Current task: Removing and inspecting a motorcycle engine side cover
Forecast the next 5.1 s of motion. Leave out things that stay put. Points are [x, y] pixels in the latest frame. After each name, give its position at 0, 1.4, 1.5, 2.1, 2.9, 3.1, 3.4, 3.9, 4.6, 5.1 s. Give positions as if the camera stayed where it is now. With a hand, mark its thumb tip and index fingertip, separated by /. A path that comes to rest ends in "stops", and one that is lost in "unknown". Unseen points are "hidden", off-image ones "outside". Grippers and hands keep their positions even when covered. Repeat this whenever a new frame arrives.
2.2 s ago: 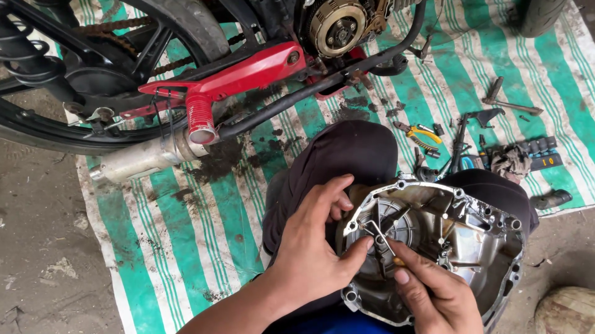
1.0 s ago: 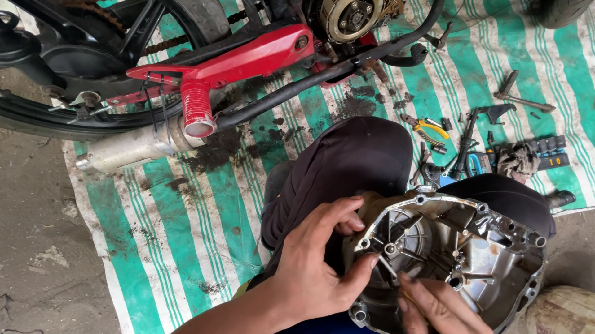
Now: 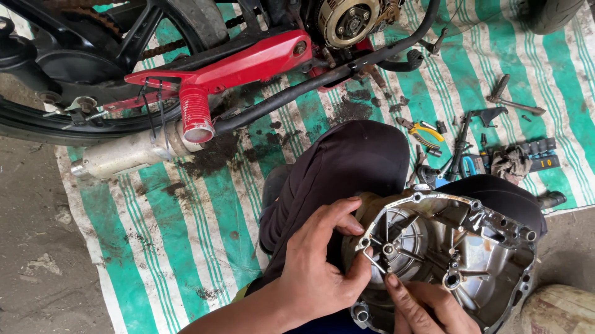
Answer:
silver engine side cover: [443, 264] [439, 263] [438, 263] [432, 261] [437, 264] [438, 265] [432, 248] [431, 243] [436, 244] [439, 246]
hook pick with orange handle: [383, 271] [399, 279] [400, 280] [394, 262] [394, 268] [411, 267] [475, 278] [455, 297] [446, 289] [445, 288]
left hand: [362, 253]/[355, 203] [370, 241]/[388, 195] [370, 239]/[386, 195] [272, 202]/[280, 165] [342, 244]/[344, 199] [342, 236]/[346, 197] [362, 248]/[368, 216] [355, 308]/[370, 273] [347, 273]/[345, 265] [369, 280]/[359, 277]
right hand: [393, 287]/[394, 280] [389, 296]/[397, 269] [389, 295]/[397, 269] [401, 286]/[397, 261] [401, 292]/[397, 264] [417, 294]/[417, 265] [474, 301]/[477, 272] [452, 318]/[457, 293] [444, 313]/[448, 286] [443, 311]/[445, 284]

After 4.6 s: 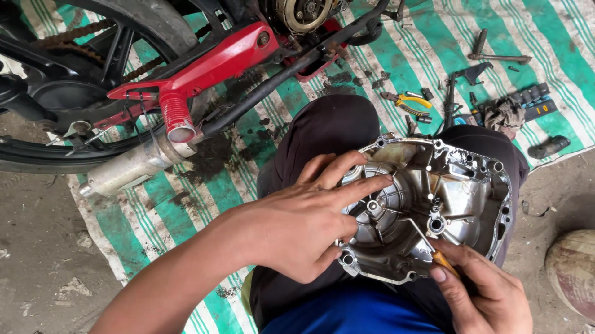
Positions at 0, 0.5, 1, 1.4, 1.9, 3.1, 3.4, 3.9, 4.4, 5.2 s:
silver engine side cover: [422, 212] [424, 213] [426, 216] [418, 210] [425, 206] [430, 183] [434, 181] [433, 184] [433, 185] [417, 183]
hook pick with orange handle: [435, 252] [435, 252] [438, 246] [525, 239] [546, 243] [593, 185] outside outside [594, 178] [590, 174]
left hand: [327, 249]/[325, 242] [344, 251]/[334, 250] [225, 214]/[230, 200] [351, 281]/[351, 255] [352, 265]/[354, 242] [354, 182]/[350, 131] [356, 170]/[352, 125] [356, 168]/[349, 126] [357, 168]/[344, 123] [363, 169]/[348, 129]
right hand: [436, 276]/[436, 250] [435, 274]/[433, 248] [441, 270]/[438, 244] [519, 263]/[526, 236] [541, 267]/[545, 244] [577, 216]/[578, 181] [584, 207]/[587, 175] [584, 205]/[585, 172] [582, 204]/[579, 170] [573, 203]/[575, 170]

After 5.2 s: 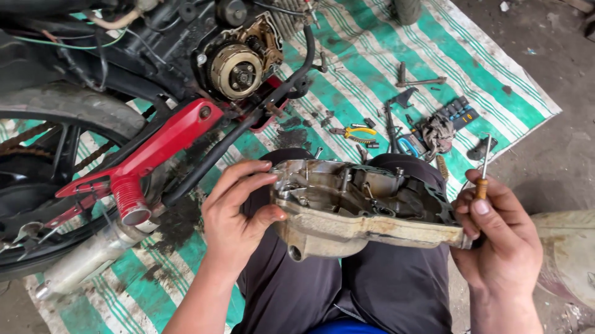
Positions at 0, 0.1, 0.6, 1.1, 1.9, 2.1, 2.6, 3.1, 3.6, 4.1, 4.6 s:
silver engine side cover: [364, 208] [368, 209] [373, 219] [363, 228] [370, 230] [372, 229] [371, 219] [367, 228] [360, 232] [364, 237] [365, 224]
hook pick with orange handle: [483, 178] [483, 183] [481, 220] [444, 298] [464, 269] [467, 258] [471, 239] [466, 242] [462, 252] [482, 259] [459, 274]
left hand: [292, 213]/[276, 179] [293, 221]/[276, 182] [308, 276]/[286, 224] [308, 291]/[282, 241] [383, 293]/[386, 274] [383, 291]/[379, 279] [391, 283]/[383, 278] [335, 278]/[327, 267] outside/[189, 325] [290, 226]/[283, 208] [395, 255]/[393, 238]
right hand: [478, 205]/[474, 176] [478, 209]/[472, 180] [473, 245]/[472, 214] [406, 303]/[425, 282] [447, 285]/[451, 262] [450, 275]/[454, 251] [453, 255]/[458, 234] [447, 260]/[452, 240] [445, 269]/[449, 250] [482, 278]/[469, 255] [459, 291]/[453, 268]

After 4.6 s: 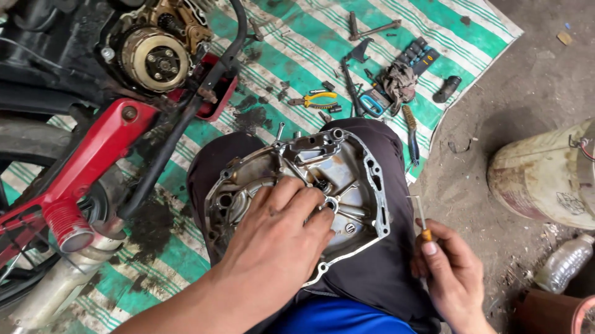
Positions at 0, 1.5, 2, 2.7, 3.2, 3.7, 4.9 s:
silver engine side cover: [302, 204] [294, 210] [296, 214] [301, 218] [300, 216] [273, 240] [191, 257]
hook pick with orange handle: [425, 229] [409, 202] [407, 199] [432, 171] [413, 133] [382, 161] [174, 168]
left hand: [332, 234]/[329, 216] [337, 252]/[333, 221] [308, 237]/[298, 216] [256, 223]/[214, 203] [255, 228]/[215, 209] [202, 227]/[182, 172] [157, 246]/[163, 180]
right hand: [426, 247]/[420, 224] [383, 255]/[400, 210] [389, 247]/[400, 208] [406, 203]/[419, 185] [397, 175]/[402, 152] [356, 225]/[356, 196] [184, 240]/[165, 221]

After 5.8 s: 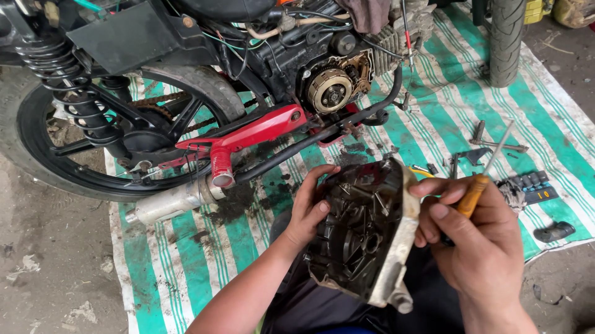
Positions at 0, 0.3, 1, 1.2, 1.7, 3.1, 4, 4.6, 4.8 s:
silver engine side cover: [361, 232] [380, 234] [418, 250] [424, 266] [422, 270] [414, 260] [406, 255] [405, 248] [407, 249]
hook pick with orange handle: [482, 176] [512, 185] [552, 247] [537, 270] [534, 256] [525, 236] [531, 234] stops
left hand: [328, 204]/[334, 168] [309, 193]/[328, 164] [329, 212]/[350, 180] [353, 226]/[374, 193] [237, 153]/[241, 135] [220, 144]/[229, 133] [203, 126]/[215, 120] [200, 124]/[211, 121] [199, 123]/[210, 122]
right hand: [439, 214]/[450, 202] [457, 209]/[468, 201] [514, 245]/[521, 246] [507, 268]/[511, 264] [505, 265]/[507, 257] [496, 243]/[498, 238] [499, 241]/[504, 234] stops

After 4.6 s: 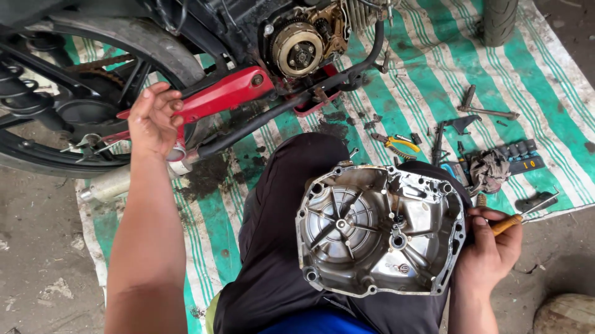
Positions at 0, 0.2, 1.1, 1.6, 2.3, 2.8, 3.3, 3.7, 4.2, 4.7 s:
silver engine side cover: [381, 230] [384, 231] [402, 223] [398, 227] [370, 251] [353, 246] [372, 234] [383, 230] [387, 235] [388, 235]
hook pick with orange handle: [518, 218] [520, 221] [523, 213] [529, 222] [518, 259] [521, 246] [523, 236] [525, 226] [527, 233] [513, 221]
left hand: [147, 90]/[162, 86] [145, 88]/[162, 86] [152, 85]/[166, 85] [165, 86]/[173, 84] [248, 137]/[252, 138] [287, 127]/[285, 107] [279, 128]/[277, 115] [283, 125]/[282, 111] [268, 154]/[269, 144] [261, 155]/[262, 146]
right hand: [480, 224]/[489, 218] [483, 227]/[491, 220] [491, 217]/[498, 214] [494, 227]/[500, 222] [482, 254]/[494, 251] [478, 274]/[476, 262] [488, 233]/[488, 213] [495, 222]/[499, 210] [499, 229]/[507, 222] [485, 220]/[492, 218]

